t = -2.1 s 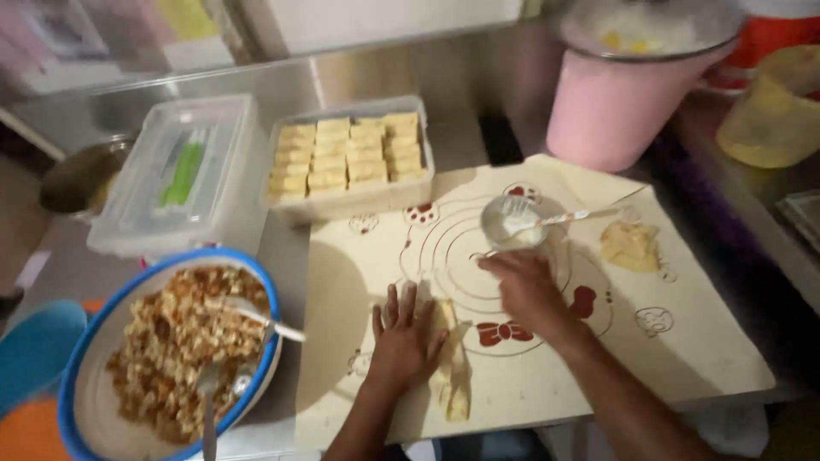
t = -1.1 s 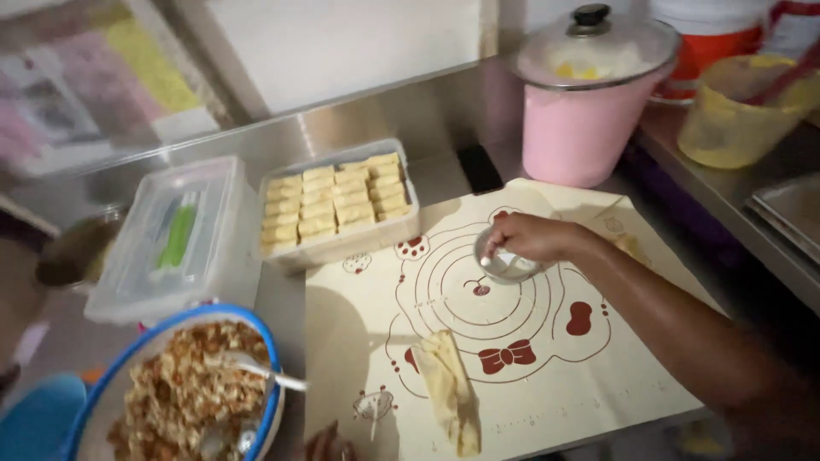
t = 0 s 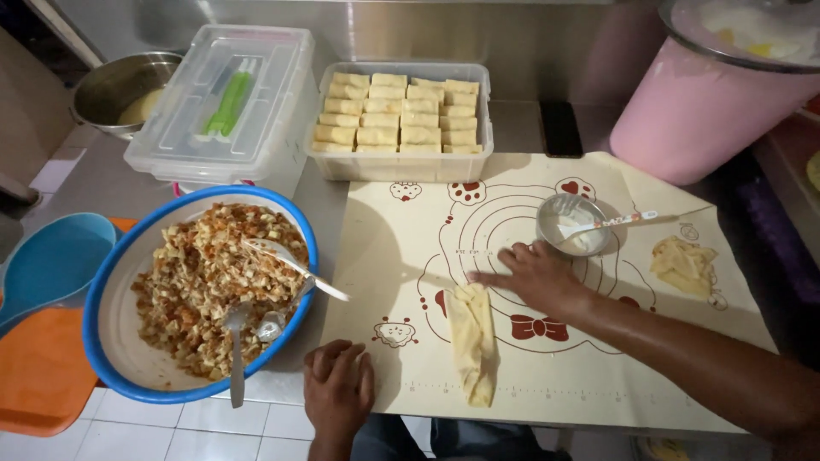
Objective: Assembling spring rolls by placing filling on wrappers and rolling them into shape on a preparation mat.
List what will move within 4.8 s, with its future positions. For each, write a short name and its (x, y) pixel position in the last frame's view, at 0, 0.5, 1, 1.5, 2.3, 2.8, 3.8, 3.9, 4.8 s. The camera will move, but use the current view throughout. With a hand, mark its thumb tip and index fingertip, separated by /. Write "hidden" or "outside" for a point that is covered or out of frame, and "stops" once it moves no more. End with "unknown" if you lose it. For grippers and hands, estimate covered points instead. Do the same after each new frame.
left hand: (365, 358)/(361, 347) (364, 355)/(364, 345) (364, 354)/(358, 342) (365, 355)/(361, 342) (368, 356)/(364, 343) (367, 361)/(362, 340) (423, 394)/(434, 369) (418, 390)/(428, 363) (463, 396)/(465, 397)
right hand: (530, 276)/(470, 271) (526, 239)/(471, 230) (586, 249)/(592, 240) (610, 215)/(573, 228) (519, 275)/(455, 280) (486, 279)/(434, 296) (541, 290)/(480, 272) (538, 308)/(484, 284) (507, 419)/(493, 398)

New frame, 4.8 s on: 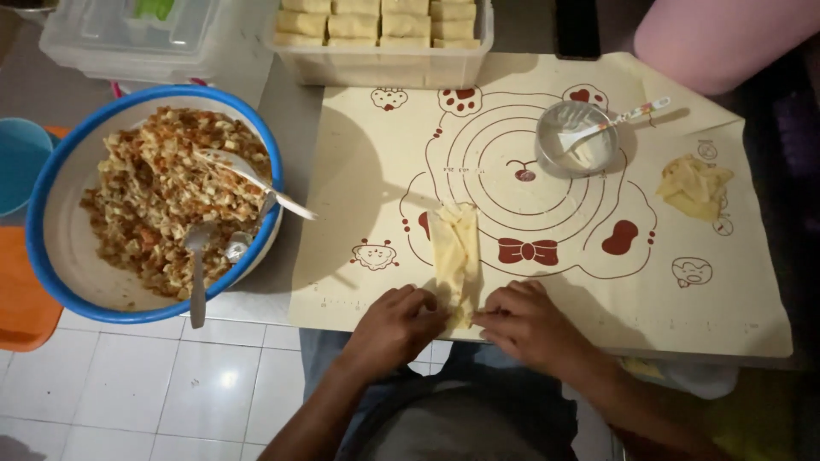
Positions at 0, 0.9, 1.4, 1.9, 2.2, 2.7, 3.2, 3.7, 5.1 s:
pale yellow filled spring roll wrapper: (456, 266) (456, 250) (455, 243) (457, 251) (458, 248) (458, 243) (458, 236) (460, 247) (460, 229)
left hand: (440, 316)/(442, 317) (452, 294)/(451, 291) (445, 260)/(444, 257) (451, 289)/(459, 257) (453, 280)/(456, 259) (452, 265)/(444, 255) (454, 272)/(456, 253) (453, 273)/(457, 249) (446, 246)/(450, 225)
right hand: (484, 338)/(471, 318) (474, 292)/(474, 291) (468, 280)/(460, 268) (469, 285)/(461, 262) (466, 279)/(459, 260) (467, 267)/(464, 252) (466, 268)/(458, 253) (470, 272)/(462, 251) (459, 248)/(454, 225)

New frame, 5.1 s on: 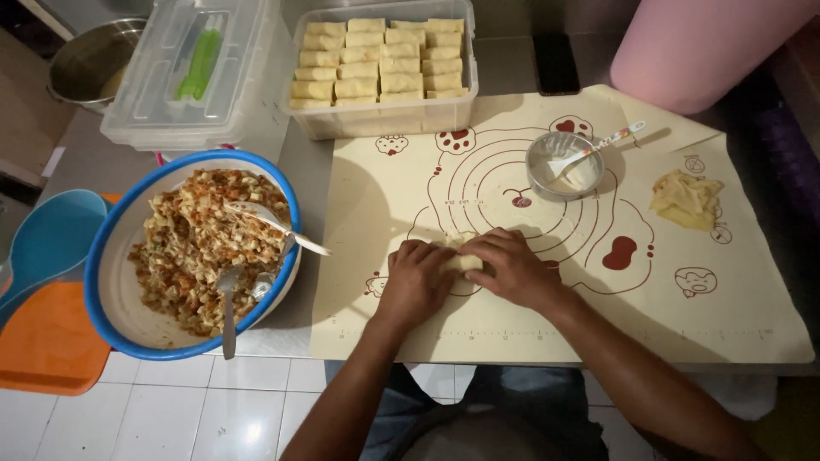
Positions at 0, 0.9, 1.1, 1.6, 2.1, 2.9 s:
pale yellow filled spring roll wrapper: (464, 259) (460, 253) (463, 251) (458, 245) (457, 242) (453, 224)
left hand: (452, 275)/(454, 256) (452, 266)/(450, 249) (453, 260)/(449, 247) (447, 261)/(447, 239) (448, 258)/(454, 235) (440, 243)/(445, 219)
right hand: (465, 276)/(458, 255) (468, 267)/(466, 249) (466, 271)/(458, 242) (464, 262)/(457, 231) (465, 254)/(458, 230) (460, 236)/(458, 218)

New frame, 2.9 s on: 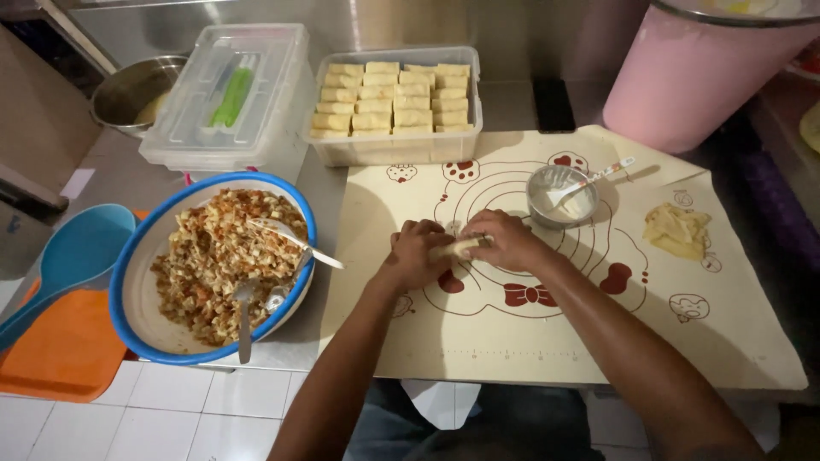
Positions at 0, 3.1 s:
left hand: (449, 263)/(453, 241) (375, 315)/(376, 321)
right hand: (467, 257)/(466, 240) (721, 123)/(709, 111)

